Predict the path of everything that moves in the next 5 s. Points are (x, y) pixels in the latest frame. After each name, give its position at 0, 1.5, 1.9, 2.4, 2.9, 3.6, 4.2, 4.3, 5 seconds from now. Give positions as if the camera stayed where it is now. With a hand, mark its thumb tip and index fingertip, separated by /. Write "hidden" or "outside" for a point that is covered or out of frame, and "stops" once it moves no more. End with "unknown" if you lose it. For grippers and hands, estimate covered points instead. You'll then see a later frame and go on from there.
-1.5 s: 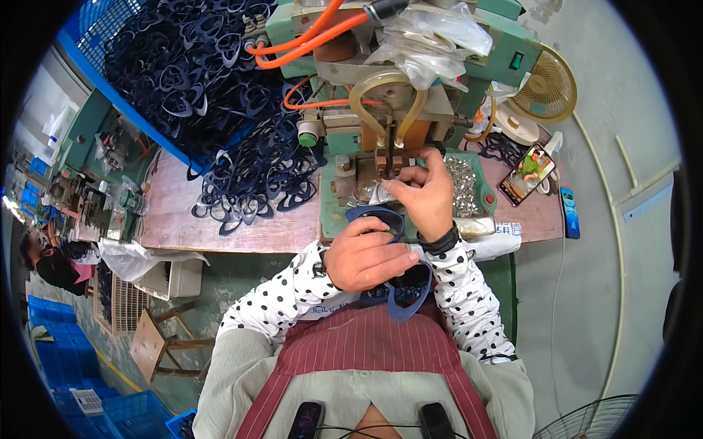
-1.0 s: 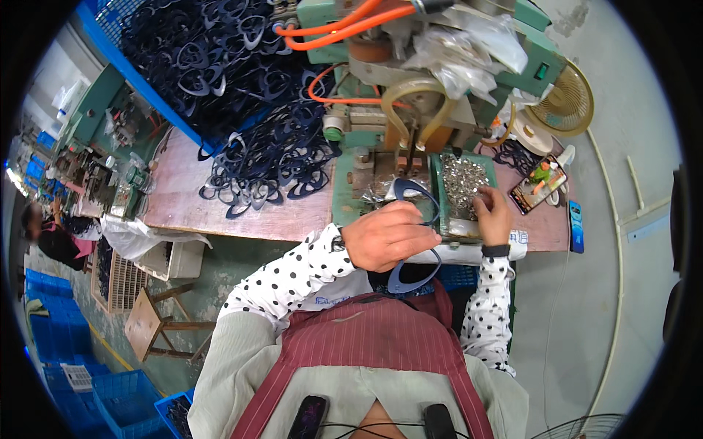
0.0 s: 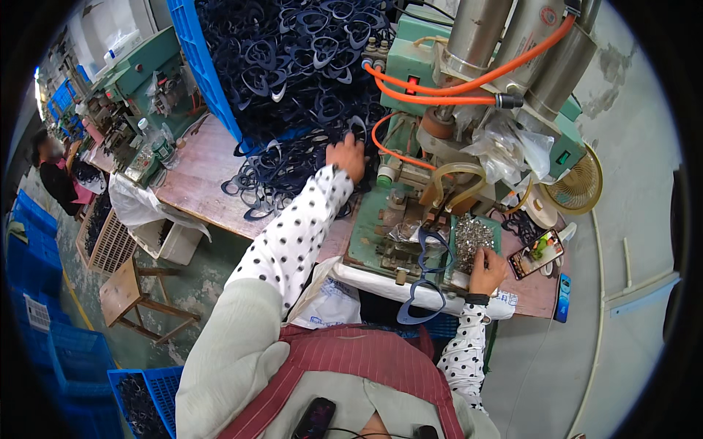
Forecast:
navy heart-shaped glasses frame: hidden (320, 169) (316, 153) (305, 129) (323, 139) (377, 155) (422, 280) stops
left hand: (364, 159)/(357, 146) (317, 143)/(324, 151) (308, 134)/(319, 140) (301, 138)/(314, 143) (322, 130)/(330, 160) (392, 172)/(399, 167) (422, 292)/(444, 279) (421, 292)/(443, 278) (365, 211)/(363, 203)
right hand: (479, 250)/(482, 250) (476, 252)/(480, 250) (474, 252)/(479, 250) (477, 245)/(479, 239) (450, 234)/(452, 225) (431, 227)/(452, 211) (483, 240)/(494, 233) (484, 250)/(492, 244) (481, 250)/(483, 248)

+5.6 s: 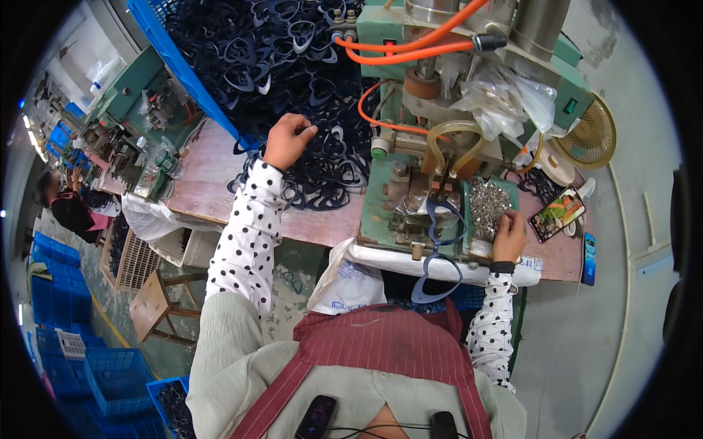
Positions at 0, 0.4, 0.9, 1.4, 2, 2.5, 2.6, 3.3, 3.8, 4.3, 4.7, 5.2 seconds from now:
navy heart-shaped glasses frame: hidden (312, 135) (331, 183) (386, 143) (440, 251) (438, 250) (436, 249) (436, 249) (436, 249) (425, 246) hidden hidden
navy heart-shaped glasses frame: hidden hidden hidden hidden hidden hidden hidden hidden (314, 134) (305, 141) (435, 254) (438, 251)
left hand: (312, 129)/(309, 126) (291, 129)/(318, 117) (337, 153)/(340, 148) (389, 159)/(368, 95) (438, 261)/(462, 249) (439, 264)/(462, 250) (433, 268)/(455, 256) (315, 117)/(310, 119) (302, 119)/(302, 128) (287, 120)/(293, 125) (428, 258)/(448, 247) (434, 259)/(456, 245)
right hand: (506, 216)/(507, 214) (481, 205)/(482, 197) (437, 194)/(459, 173) (437, 195)/(460, 173) (501, 205)/(512, 197) (491, 217)/(497, 217) (494, 215)/(499, 216) (498, 217)/(499, 213) (486, 205)/(487, 197) (436, 194)/(458, 175) (454, 193)/(471, 173) (503, 221)/(508, 215)

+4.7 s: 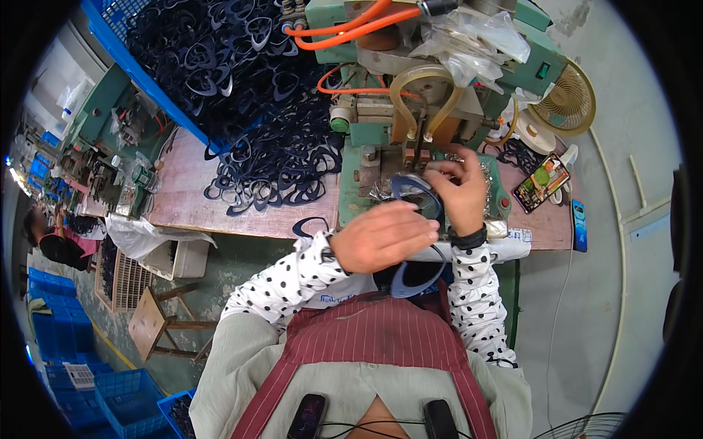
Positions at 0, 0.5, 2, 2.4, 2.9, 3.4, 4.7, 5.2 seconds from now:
left hand: (409, 241)/(428, 228) (416, 242)/(437, 225) (318, 222)/(321, 212) (328, 213)/(333, 202) (348, 126)/(354, 128) (385, 186)/(386, 177) (366, 288)/(365, 283) (353, 292)/(354, 284)
right hand: (430, 172)/(447, 150) (486, 195)/(491, 189) (459, 184)/(459, 174) (430, 181)/(430, 170) (420, 174)/(439, 158) (423, 174)/(445, 154) (442, 353)/(448, 351) (442, 370)/(447, 366)

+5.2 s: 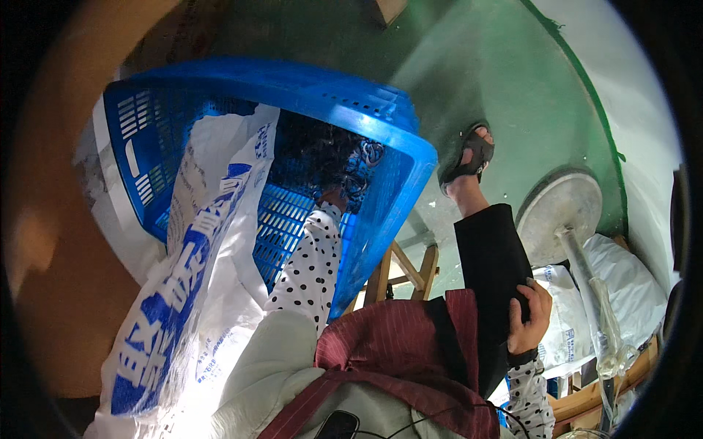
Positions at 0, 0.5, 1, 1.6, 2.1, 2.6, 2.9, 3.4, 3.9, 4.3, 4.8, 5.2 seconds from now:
navy heart-shaped glasses frame: hidden hidden hidden (329, 179) (321, 227) (313, 285) (286, 309) (255, 398) (217, 367) (240, 373) (221, 401) (220, 401)
left hand: (347, 198)/(341, 184) (347, 181)/(338, 169) (325, 176)/(325, 172) (303, 170)/(312, 163) (305, 184)/(309, 178) (298, 277)/(306, 273) (271, 320)/(280, 311) (253, 403)/(249, 402) (202, 370)/(210, 368) (226, 374)/(228, 369) (222, 407)/(217, 394) (216, 405)/(216, 399)
right hand: (516, 304)/(523, 290) (520, 306)/(527, 291) (521, 307)/(527, 291) (520, 308)/(526, 291) (496, 265)/(506, 254) (502, 213)/(506, 201) (524, 189)/(524, 182) (412, 232)/(421, 221) (413, 267)/(423, 261) (423, 247)/(432, 241) (337, 265)/(342, 245) (343, 297)/(329, 256)

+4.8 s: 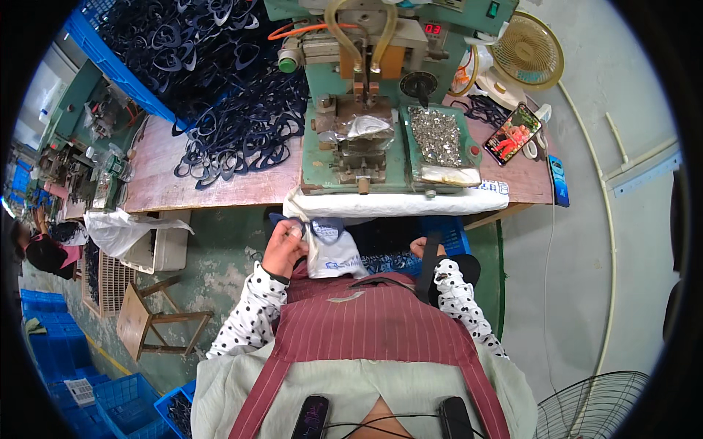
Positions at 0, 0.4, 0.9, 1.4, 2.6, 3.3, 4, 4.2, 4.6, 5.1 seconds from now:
navy heart-shaped glasses frame: (311, 227) (291, 227) (220, 195) hidden (310, 236) (280, 220) (251, 204) (237, 171) (339, 192) (388, 181)
white woven sack with blue print: (331, 248) (331, 248) (319, 244) (316, 238) (327, 225) (296, 241) (290, 235) (329, 219) stops
left hand: (296, 230)/(300, 223) (269, 226)/(277, 224) (201, 182)/(213, 189) (289, 244)/(280, 252) (297, 185)/(298, 198) (252, 176)/(255, 197) (244, 191)/(247, 179) (234, 166)/(226, 137) (331, 196)/(340, 190) (340, 176)/(328, 146)
right hand: (410, 247)/(411, 246) (433, 242)/(438, 232) (313, 278)/(317, 266) (301, 283)/(308, 276) (373, 244)/(365, 238) (346, 281)/(325, 274) (318, 276)/(301, 263) (374, 230)/(363, 219) (431, 161)/(443, 138) (406, 171)/(407, 172)

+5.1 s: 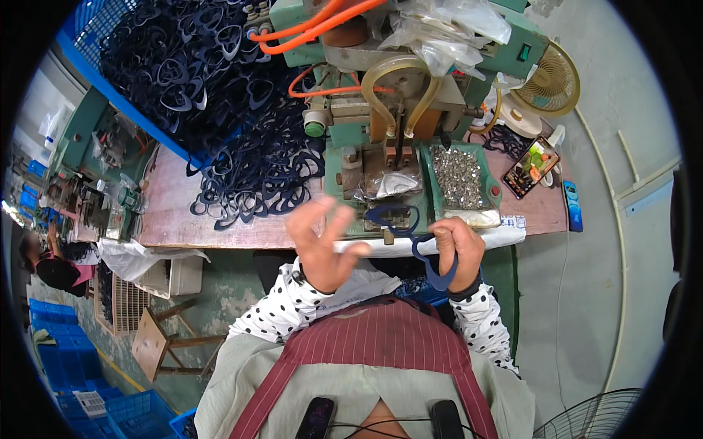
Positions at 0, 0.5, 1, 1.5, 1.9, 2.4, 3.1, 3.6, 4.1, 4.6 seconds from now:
navy heart-shaped glasses frame: (415, 240) (403, 234) (404, 232) (405, 232) (397, 234) (397, 234) (404, 233) hidden hidden hidden
navy heart-shaped glasses frame: hidden hidden hidden hidden hidden hidden (255, 156) (411, 239) (409, 241) (383, 239)
left hand: (369, 238)/(356, 208) (404, 225)/(415, 222) (401, 214)/(416, 210) (402, 215)/(412, 213) (283, 143)/(275, 136) (298, 187)/(286, 164) (269, 150)/(268, 145) (408, 246)/(426, 231) (409, 248)/(423, 229) (284, 172)/(279, 162)
right hand: (432, 228)/(432, 227) (445, 200)/(460, 170) (461, 183)/(467, 178) (473, 180)/(476, 178) (467, 180)/(470, 175) (464, 180)/(465, 178) (403, 179)/(416, 157) (456, 169)/(469, 152) (463, 189)/(470, 186) (462, 183)/(464, 179)

